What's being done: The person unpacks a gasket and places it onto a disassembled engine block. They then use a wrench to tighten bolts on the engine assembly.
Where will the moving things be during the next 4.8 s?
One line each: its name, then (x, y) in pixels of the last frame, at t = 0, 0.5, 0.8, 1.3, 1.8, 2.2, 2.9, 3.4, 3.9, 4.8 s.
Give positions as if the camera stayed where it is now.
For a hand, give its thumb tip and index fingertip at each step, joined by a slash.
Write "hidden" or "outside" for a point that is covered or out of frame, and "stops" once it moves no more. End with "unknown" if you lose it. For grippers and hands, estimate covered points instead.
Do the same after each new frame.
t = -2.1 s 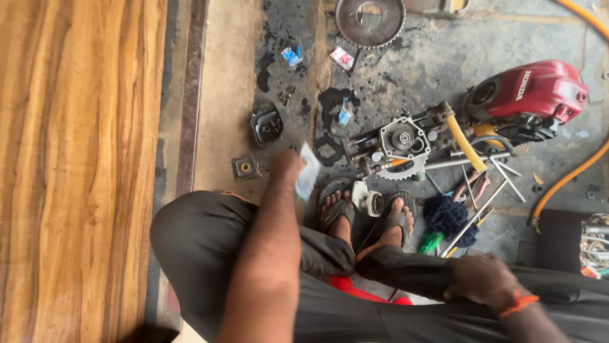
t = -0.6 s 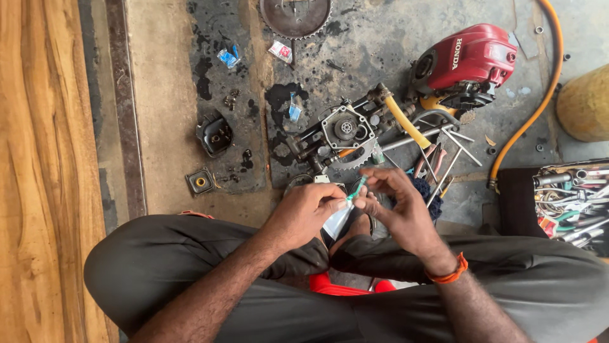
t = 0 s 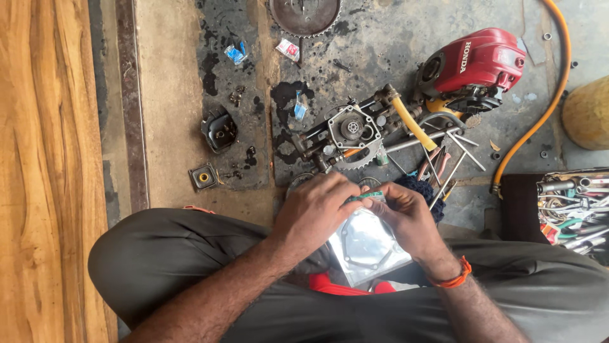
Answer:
green and clear plastic packet: (366, 243) (368, 249) (367, 245) (371, 249) (375, 262) (378, 246) (372, 253) (370, 250) (356, 224) (355, 222)
grey gasket: (365, 240) (368, 249) (366, 246) (371, 250) (377, 264) (379, 248) (375, 253) (377, 252) hidden hidden
left hand: (359, 207)/(353, 194) (348, 206)/(343, 203) (350, 208)/(346, 202) (350, 213)/(347, 208) (343, 202)/(346, 189) (361, 210)/(361, 196) (356, 209)/(346, 211) (356, 212)/(353, 209) (352, 195)/(348, 201) (359, 216)/(355, 201)
right hand: (368, 204)/(366, 203) (359, 214)/(357, 210) (360, 211)/(357, 207) (359, 217)/(353, 211) (366, 233)/(356, 222) (370, 220)/(365, 213) (360, 224)/(356, 210) (361, 223)/(365, 214) (348, 217)/(355, 200) (381, 223)/(375, 216)

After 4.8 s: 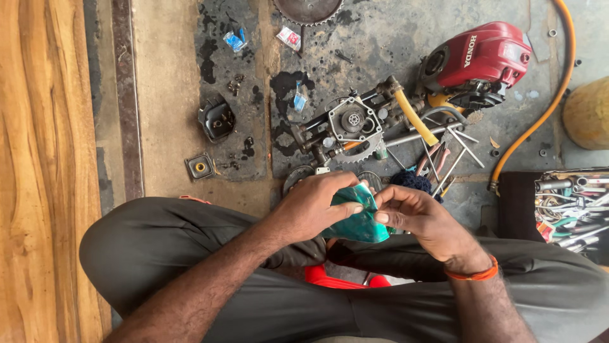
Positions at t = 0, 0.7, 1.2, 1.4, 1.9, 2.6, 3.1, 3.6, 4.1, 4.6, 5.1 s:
green and clear plastic packet: (355, 215) (356, 213) (357, 217) (353, 214) (345, 209) (342, 214) (333, 229) (337, 229) (356, 211) (370, 197) (342, 216)
left hand: (360, 210)/(355, 194) (356, 216)/(353, 210) (353, 210)/(351, 210) (341, 214)/(345, 206) (333, 205)/(335, 205) (348, 214)/(346, 203) (350, 210)/(348, 200) (351, 215)/(351, 199) (371, 218)/(360, 211) (370, 190)/(359, 188) (365, 196)/(349, 192)
right hand: (381, 217)/(375, 210) (366, 230)/(360, 223) (371, 220)/(367, 224) (361, 222)/(363, 221) (362, 212)/(354, 203) (357, 222)/(360, 214) (362, 214)/(359, 198) (364, 218)/(362, 203) (376, 193)/(382, 190) (439, 163)/(444, 170) (375, 216)/(373, 219)

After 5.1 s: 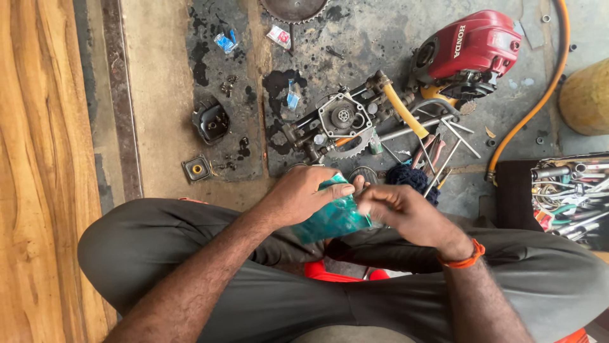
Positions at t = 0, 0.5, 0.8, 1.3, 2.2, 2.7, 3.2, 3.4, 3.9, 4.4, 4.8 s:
green and clear plastic packet: (331, 212) (303, 177) (322, 182) (352, 181) (365, 165) (292, 97) (446, 20) (388, 42) stops
grey gasket: hidden hidden hidden hidden (417, 151) (428, 133) (402, 144) (361, 180) (360, 154) (363, 92) (344, 98)
left hand: (350, 191)/(336, 188) (306, 140)/(301, 150) (330, 155)/(315, 165) (334, 175)/(326, 160) (333, 162)/(325, 170) (295, 87)/(286, 102) (409, 64)/(405, 29) (356, 155)/(354, 132) (337, 152)/(338, 158) (328, 89)/(338, 80) (322, 93)/(321, 87)
right hand: (362, 210)/(360, 214) (343, 236)/(353, 229) (346, 217)/(352, 201) (371, 188)/(367, 183) (438, 154)/(430, 155) (466, 147)/(455, 146) (423, 157)/(413, 157) (394, 171)/(388, 166) (398, 159)/(395, 154) (416, 99)/(408, 97) (375, 111)/(375, 105)

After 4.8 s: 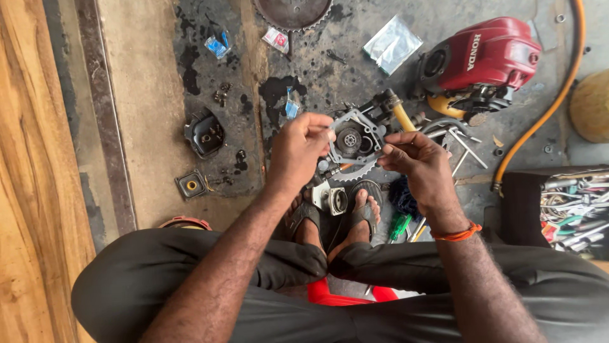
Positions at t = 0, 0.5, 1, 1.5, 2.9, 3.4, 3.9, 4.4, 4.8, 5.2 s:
grey gasket: (355, 137) (350, 134) (350, 132) (349, 132) (348, 133) (351, 137) (353, 149) (354, 168) (352, 157) (347, 160)
engine block assembly with yellow hose: (349, 142) (349, 142) (349, 142) (349, 142) (349, 142) (349, 142) (350, 146) (353, 164) (350, 156) (342, 166)
left hand: (331, 132)/(329, 123) (325, 127)/(323, 128) (325, 127)/(322, 127) (323, 126)/(320, 128) (320, 127)/(318, 127) (321, 128)/(318, 129) (309, 145)/(308, 151) (342, 218)/(344, 217) (365, 204)/(356, 212) (302, 139)/(256, 115)
right hand: (389, 149)/(389, 141) (379, 143)/(380, 139) (379, 140)/(380, 138) (378, 141)/(379, 138) (377, 140)/(377, 139) (388, 142)/(383, 142) (387, 180)/(367, 177) (400, 163)/(379, 162) (414, 123)/(414, 115) (331, 230)/(343, 191)

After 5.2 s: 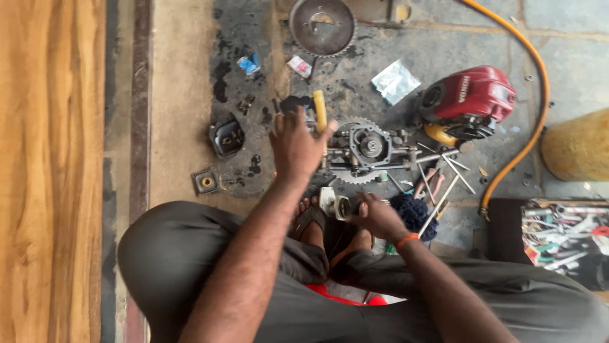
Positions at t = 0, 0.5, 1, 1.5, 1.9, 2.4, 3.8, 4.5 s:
engine block assembly with yellow hose: (365, 151) (367, 148) (367, 149) (367, 149) (367, 149) (367, 149) (347, 149) (351, 149)
white metal housing cover: (336, 205) (341, 209) (401, 223) (379, 216) (350, 218) (382, 214) (370, 135) (369, 136)
left hand: (336, 124)/(298, 104) (335, 134)/(296, 126) (412, 215)/(386, 183) (392, 165)/(394, 181) (378, 145)/(368, 157) (371, 147)/(380, 162) (309, 118)/(304, 120) (313, 121)/(306, 124)
right hand: (345, 218)/(357, 185) (337, 223)/(348, 196) (419, 195)/(398, 220) (409, 143)/(421, 120) (404, 141)/(409, 112) (377, 190)/(378, 143) (346, 149)/(329, 113) (344, 150)/(327, 111)

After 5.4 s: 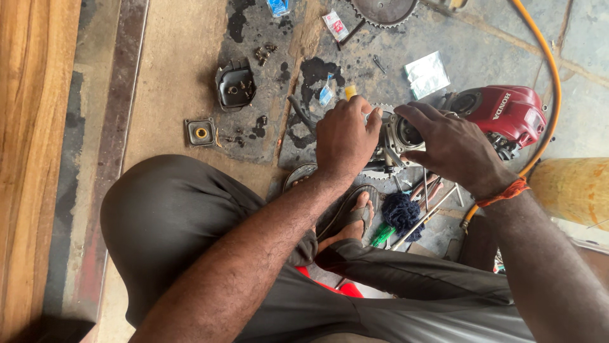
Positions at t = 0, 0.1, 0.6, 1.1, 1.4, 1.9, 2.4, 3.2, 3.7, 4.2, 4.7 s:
engine block assembly with yellow hose: (383, 145) (384, 145) (389, 145) (403, 143) stops
white metal housing cover: (405, 137) (406, 138) (414, 136) (436, 136) (438, 132) (439, 124) (434, 124) (459, 135) (452, 144) (446, 144) (441, 144)
steel T-handle socket wrench: (427, 215) (427, 215) (427, 215) (427, 215) (427, 215) (427, 215) (427, 215) (454, 214) (496, 217) (484, 201) (477, 205)
left hand: (378, 111)/(364, 110) (379, 114)/(365, 111) (388, 128)/(372, 115) (422, 169)/(424, 94) (436, 164)/(442, 87) (443, 155)/(444, 86) (435, 154)/(439, 91) (448, 162)/(461, 101) (441, 173)/(453, 110) (437, 173)/(446, 113) (432, 174)/(441, 113)
right hand: (402, 159)/(398, 108) (400, 158)/(401, 107) (411, 161)/(417, 101) (448, 168)/(447, 158) (453, 154)/(448, 147) (452, 144)/(453, 134) (450, 141)/(447, 136) (475, 193)/(466, 198) (536, 221)/(512, 212) (522, 215)/(524, 199) (511, 228)/(509, 214)

